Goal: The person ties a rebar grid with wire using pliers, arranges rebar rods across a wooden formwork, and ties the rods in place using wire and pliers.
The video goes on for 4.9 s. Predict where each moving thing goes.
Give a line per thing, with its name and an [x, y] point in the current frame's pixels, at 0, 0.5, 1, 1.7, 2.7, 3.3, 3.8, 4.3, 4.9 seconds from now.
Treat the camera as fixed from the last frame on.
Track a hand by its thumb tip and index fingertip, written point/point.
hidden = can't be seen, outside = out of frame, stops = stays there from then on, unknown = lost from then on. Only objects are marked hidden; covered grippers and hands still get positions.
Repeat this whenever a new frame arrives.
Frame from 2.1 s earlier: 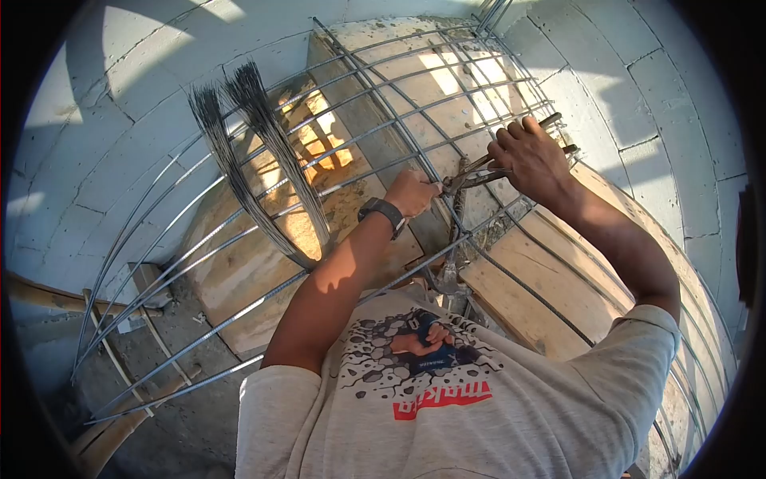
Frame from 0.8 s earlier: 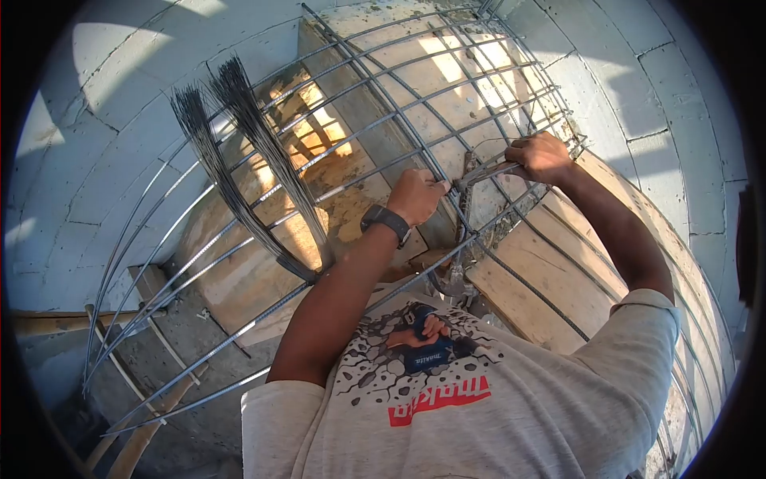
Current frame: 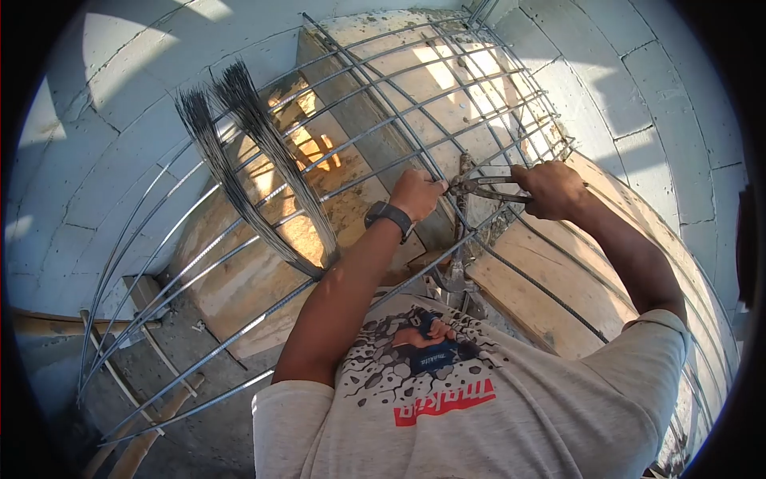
long-handled steel pliers: [497, 188] [499, 170] [507, 185] [498, 165] [512, 186] [498, 164] [507, 142] [542, 128] [542, 128]
short piece of tie wire: [448, 186] [447, 184] [447, 187] [448, 188] [449, 186] [429, 158] [428, 160] [440, 146] [434, 143]
left hand: [446, 184]/[435, 195] [447, 184]/[433, 198] [448, 183]/[434, 196] [449, 182]/[438, 198] [447, 182]/[438, 193] [432, 158]/[430, 171] [431, 157]/[434, 169] [425, 135]/[431, 137] [405, 116]/[412, 119]
right hand: [533, 206]/[520, 180] [527, 183]/[518, 139] [515, 187]/[558, 196] [523, 154]/[537, 145] [523, 179]/[545, 198] [516, 201]/[529, 190] [528, 150]/[527, 169] [467, 155]/[457, 162] [449, 154]/[448, 163]

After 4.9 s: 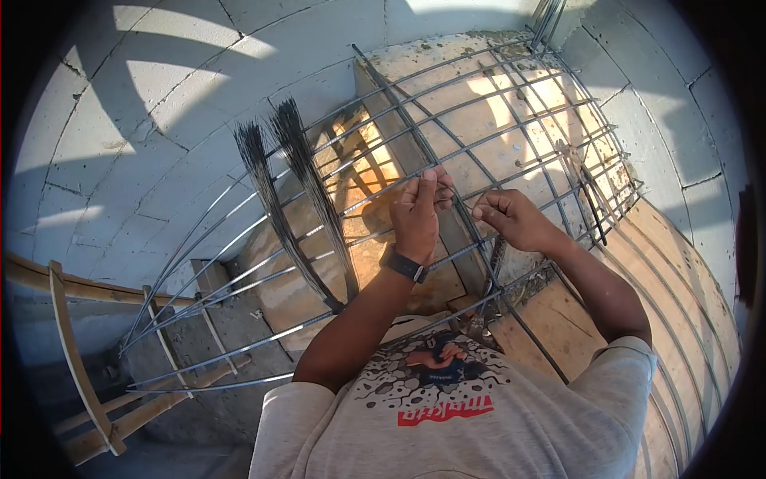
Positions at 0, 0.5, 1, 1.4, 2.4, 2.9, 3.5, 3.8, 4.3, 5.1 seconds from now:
short piece of tie wire: [462, 200] [495, 163] [480, 181] [460, 179] [456, 182] [449, 187] [448, 188] [451, 186] [449, 182] [442, 187]
left hand: [429, 173]/[443, 172] [451, 207]/[451, 206] [448, 211]/[438, 202] [448, 206]/[423, 196] [446, 205]/[431, 189] [448, 210]/[422, 196] [441, 198]/[429, 193] [437, 194]/[434, 187] [440, 190]/[438, 182] [437, 188]/[433, 181]
right hand: [478, 211]/[478, 220] [522, 176]/[519, 174] [506, 173]/[504, 173] [474, 178]/[472, 176] [473, 174]/[469, 171] [466, 185]/[468, 185] [473, 180]/[471, 182] [473, 181]/[470, 184] [463, 184]/[467, 185] [447, 196]/[446, 186]

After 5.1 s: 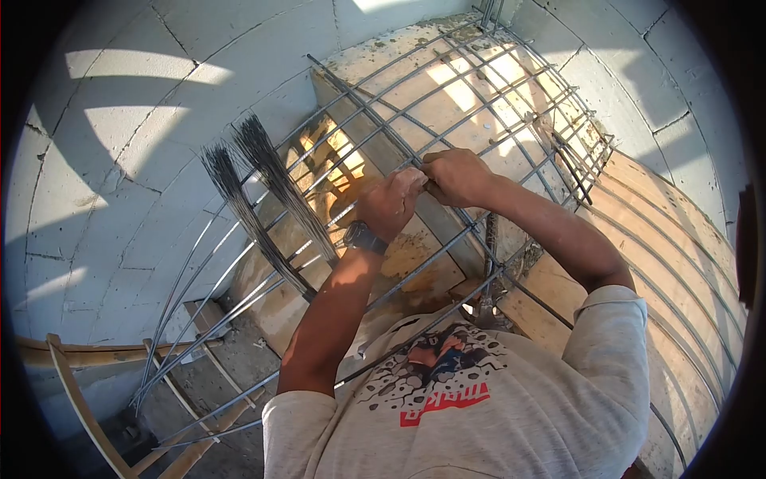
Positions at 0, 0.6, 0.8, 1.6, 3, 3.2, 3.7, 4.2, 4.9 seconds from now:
short piece of tie wire: [425, 178] [431, 176] [430, 176] [423, 167] [448, 178] [449, 181] [442, 179] stops
left hand: [421, 180]/[416, 174] [430, 191]/[430, 167] [429, 185]/[430, 166] [431, 188]/[421, 154] [437, 173]/[436, 170] [437, 175]/[438, 171] [440, 176]/[436, 169] stops
right hand: [431, 186]/[428, 177] [443, 183]/[441, 179] [442, 183]/[437, 177] [439, 183]/[437, 172] [467, 180]/[467, 185] [466, 187]/[468, 186] [458, 191]/[459, 193] [450, 184]/[454, 197] [450, 209]/[450, 194]

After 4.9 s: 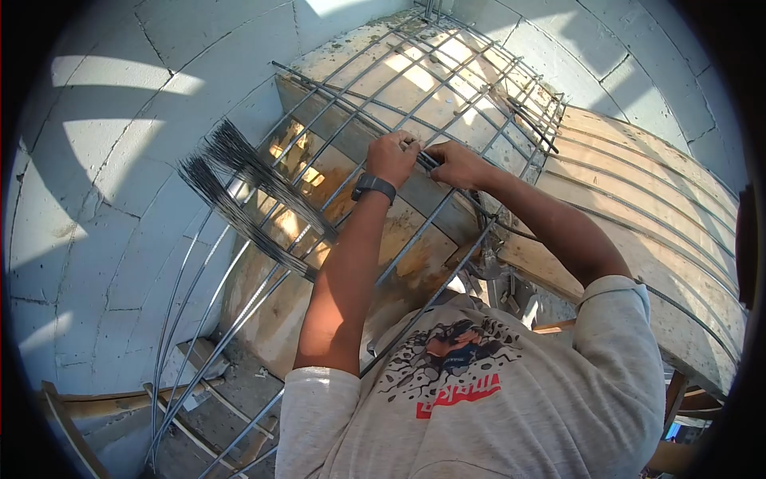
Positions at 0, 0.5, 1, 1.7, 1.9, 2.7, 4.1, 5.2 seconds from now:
left hand: [423, 144]/[413, 143] [420, 144]/[412, 142] [421, 146]/[414, 145] [423, 146]/[415, 146] [422, 144]/[414, 144] [421, 143]/[411, 144] [406, 158]/[418, 145] [415, 156]/[409, 149]
right hand: [434, 173]/[430, 162] [430, 177]/[425, 169] [418, 176]/[417, 174] [431, 177]/[434, 179] [428, 181]/[431, 181] [409, 167]/[411, 170] [422, 160]/[429, 145] [430, 156]/[428, 151]

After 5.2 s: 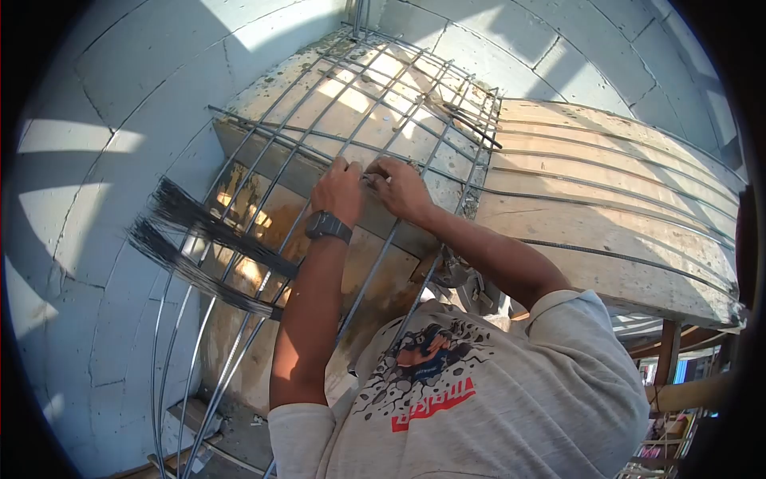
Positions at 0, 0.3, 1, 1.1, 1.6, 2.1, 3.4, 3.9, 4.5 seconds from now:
short piece of tie wire: [365, 177] [368, 178] [356, 172] [355, 171] [359, 176] [360, 173] [358, 164] [357, 166] [351, 156]
left hand: [361, 181]/[354, 176] [366, 184]/[362, 181] [355, 178]/[355, 172] [355, 179]/[354, 172] [359, 179]/[360, 174] [356, 177]/[354, 171] [353, 169]/[349, 162] [347, 174]/[351, 156] [354, 176]/[354, 154]
right hand: [376, 179]/[373, 175] [375, 183]/[376, 178] [361, 188]/[362, 181] [361, 189]/[361, 183] [364, 191]/[361, 183] [365, 194]/[362, 186] [364, 188]/[365, 181] [365, 189]/[366, 181] [356, 181]/[352, 167]

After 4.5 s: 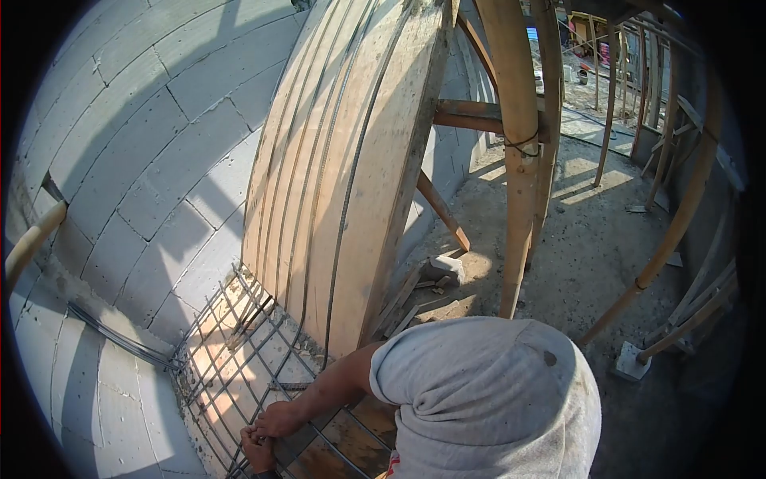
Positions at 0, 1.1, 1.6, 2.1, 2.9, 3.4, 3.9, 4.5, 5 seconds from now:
long-handled steel pliers: [249, 320] [249, 320] [249, 320] [249, 320] [249, 320] [249, 320] [245, 324] [250, 367] [242, 402]
short piece of tie wire: [255, 433] [261, 432] hidden hidden [261, 425] [271, 429] stops

